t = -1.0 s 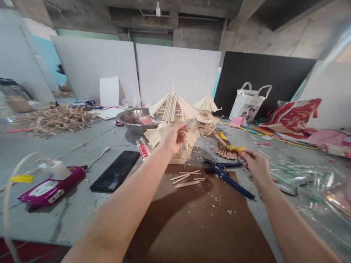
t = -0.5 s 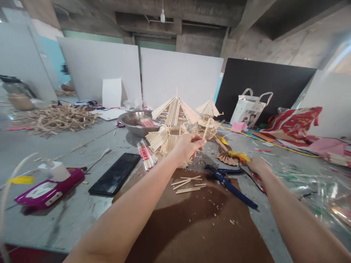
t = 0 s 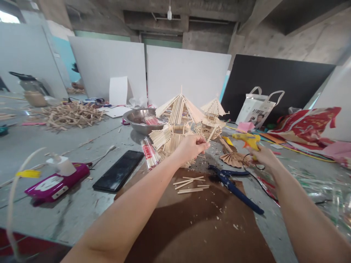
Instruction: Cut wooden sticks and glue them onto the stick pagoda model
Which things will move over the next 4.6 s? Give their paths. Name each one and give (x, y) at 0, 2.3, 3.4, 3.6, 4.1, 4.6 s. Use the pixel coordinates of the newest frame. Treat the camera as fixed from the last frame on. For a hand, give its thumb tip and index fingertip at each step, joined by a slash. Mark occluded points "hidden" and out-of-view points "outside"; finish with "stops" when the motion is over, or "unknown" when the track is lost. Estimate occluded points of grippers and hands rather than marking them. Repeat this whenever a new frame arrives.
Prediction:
yellow hot glue gun: hidden hidden (240, 137) (242, 136) (246, 134) (249, 133)
left hand: (209, 146)/(206, 150) (200, 143)/(198, 145) stops

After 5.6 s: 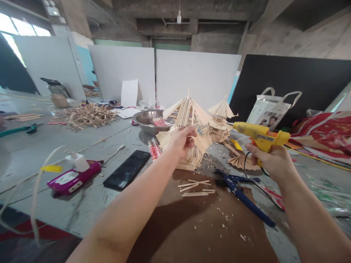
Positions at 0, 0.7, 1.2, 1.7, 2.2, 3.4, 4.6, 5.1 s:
left hand: (195, 127)/(193, 131) (193, 126)/(190, 129) (191, 125)/(189, 128) (191, 126)/(189, 129) (190, 125)/(189, 129) (186, 124)/(192, 128) (212, 143)/(213, 150) (223, 173)/(209, 176)

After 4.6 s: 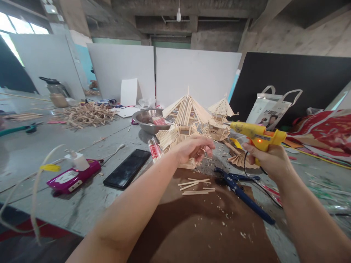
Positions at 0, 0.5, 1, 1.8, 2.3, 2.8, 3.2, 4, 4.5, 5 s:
yellow hot glue gun: hidden hidden hidden (261, 144) (262, 158) (260, 163) (263, 164) (263, 164) hidden hidden
short wooden stick: hidden hidden hidden hidden hidden hidden hidden (212, 164) (229, 150) (200, 112)
left hand: (212, 142)/(213, 148) (223, 172)/(209, 174) (205, 178)/(203, 180) (205, 204)/(202, 190) (200, 192)/(202, 190) (204, 191)/(205, 188) (205, 195)/(206, 192) (223, 153)/(221, 159) (226, 160)/(225, 166) (205, 125)/(208, 133)
right hand: (242, 145)/(247, 148) (245, 145)/(248, 147) (248, 144)/(251, 144) (242, 149)/(248, 150) (252, 163)/(258, 166) (257, 163)/(264, 170) (245, 151)/(248, 153) (224, 153)/(221, 151) (237, 145)/(238, 145) (237, 144)/(234, 145)

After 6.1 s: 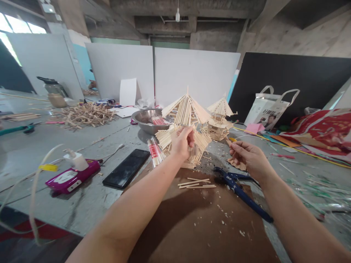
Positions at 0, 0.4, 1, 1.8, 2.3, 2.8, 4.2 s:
blue-handled cutters: (235, 186) (235, 186) (235, 186) (235, 186) (235, 186) (235, 186) (253, 154)
short wooden stick: (190, 118) (190, 118) (190, 117) (189, 117) (189, 117) (190, 117) (210, 151)
left hand: (192, 127)/(192, 135) (192, 128)/(192, 135) (191, 128)/(191, 134) (189, 127)/(191, 133) (189, 127)/(191, 133) (190, 126)/(191, 133) (208, 163)/(209, 167)
right hand: (232, 146)/(231, 148) (232, 146)/(231, 148) (232, 146)/(231, 148) (232, 146)/(231, 148) (231, 146)/(231, 149) (232, 146)/(230, 149) (252, 176)/(252, 172)

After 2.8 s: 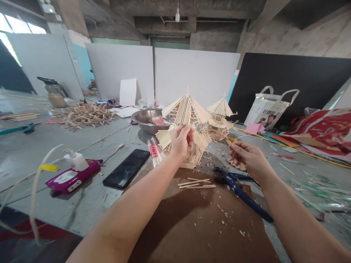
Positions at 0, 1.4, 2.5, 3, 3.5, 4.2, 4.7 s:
blue-handled cutters: (235, 186) (254, 155) (240, 164) (221, 175) stops
short wooden stick: (190, 117) (210, 151) (206, 150) (221, 163) stops
left hand: (190, 126)/(191, 133) (209, 163)/(210, 167) (203, 163)/(203, 171) (213, 176)/(209, 186) (217, 177)/(209, 188) (215, 178)/(206, 186) (215, 177)/(209, 183)
right hand: (232, 146)/(230, 149) (252, 176)/(252, 171) (236, 178)/(234, 164) (227, 188)/(222, 171) (227, 190)/(222, 175) (226, 191)/(221, 177) (225, 190)/(223, 180)

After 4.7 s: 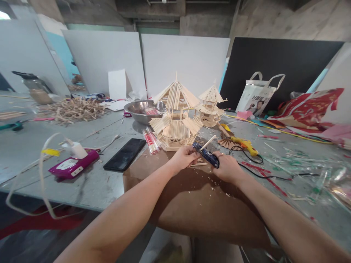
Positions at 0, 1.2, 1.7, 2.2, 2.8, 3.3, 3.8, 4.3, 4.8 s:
right hand: (213, 165)/(211, 158) (215, 167)/(207, 152) (214, 166)/(207, 151) unknown

